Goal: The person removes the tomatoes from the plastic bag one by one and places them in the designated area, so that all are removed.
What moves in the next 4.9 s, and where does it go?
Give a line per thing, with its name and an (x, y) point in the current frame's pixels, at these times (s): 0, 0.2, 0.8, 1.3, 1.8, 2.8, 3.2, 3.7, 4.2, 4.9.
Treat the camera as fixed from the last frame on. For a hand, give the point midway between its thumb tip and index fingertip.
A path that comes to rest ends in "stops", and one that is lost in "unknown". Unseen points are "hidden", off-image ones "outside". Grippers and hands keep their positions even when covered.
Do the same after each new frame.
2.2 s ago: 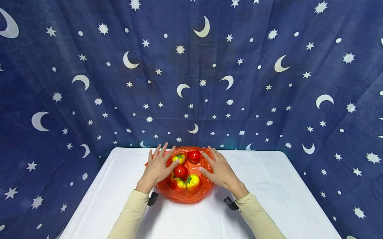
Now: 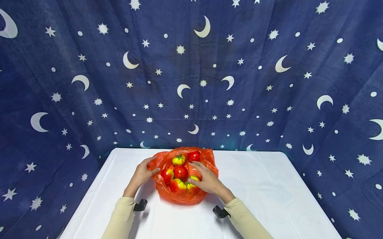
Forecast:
red and yellow tomato: (192, 183) (192, 183) (193, 181) (194, 182) (193, 183) (195, 176) (198, 173) (202, 170) (206, 167) (215, 164)
right hand: (189, 173) (189, 174) (190, 177) (191, 181) (191, 184) (192, 176) (194, 173) (199, 169) (203, 167) (214, 163)

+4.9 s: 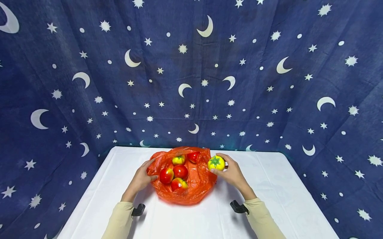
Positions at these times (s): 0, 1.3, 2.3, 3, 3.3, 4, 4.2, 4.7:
red and yellow tomato: (216, 164) (225, 157) stops
right hand: (215, 163) (225, 155) (227, 158) (228, 157) (230, 156) (227, 153) (225, 154) (214, 158)

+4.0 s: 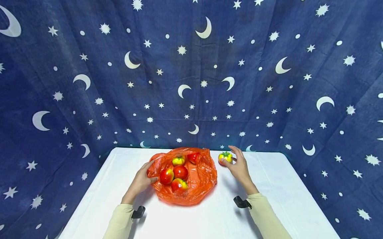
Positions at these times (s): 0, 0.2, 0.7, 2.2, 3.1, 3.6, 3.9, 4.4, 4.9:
right hand: (226, 154) (224, 154) (213, 158) (188, 174) (183, 181) (180, 186) (178, 187) (179, 187) (180, 183)

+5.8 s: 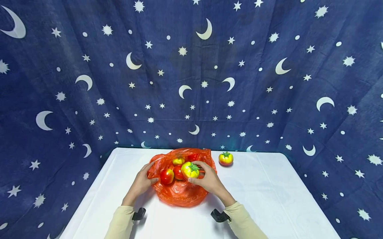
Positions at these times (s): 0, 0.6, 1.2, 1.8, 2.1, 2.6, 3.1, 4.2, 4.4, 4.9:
red and yellow tomato: (190, 171) (200, 166) (210, 164) (220, 161) (224, 160) (230, 158) (236, 157) (241, 158) stops
right hand: (191, 172) (202, 168) (212, 165) (221, 162) (226, 160) (232, 159) (238, 158) (243, 158) stops

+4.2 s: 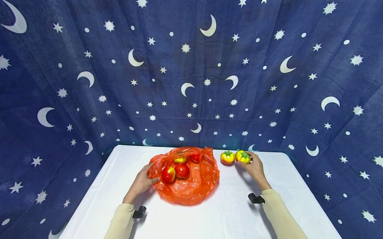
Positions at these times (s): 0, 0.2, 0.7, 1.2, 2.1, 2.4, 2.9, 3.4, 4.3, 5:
right hand: (245, 158) (245, 158) (246, 160) (246, 160) (247, 159) (246, 157) (238, 155) (227, 158) (208, 162) (193, 164)

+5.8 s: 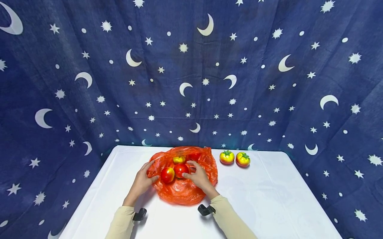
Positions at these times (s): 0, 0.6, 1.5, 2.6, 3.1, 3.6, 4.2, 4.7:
red and yellow tomato: (181, 171) (181, 170) (183, 170) (187, 168) (188, 168) (189, 165) (192, 165) (199, 164)
right hand: (185, 169) (184, 171) (184, 171) (186, 168) (186, 166) (188, 165) (191, 165) (197, 164)

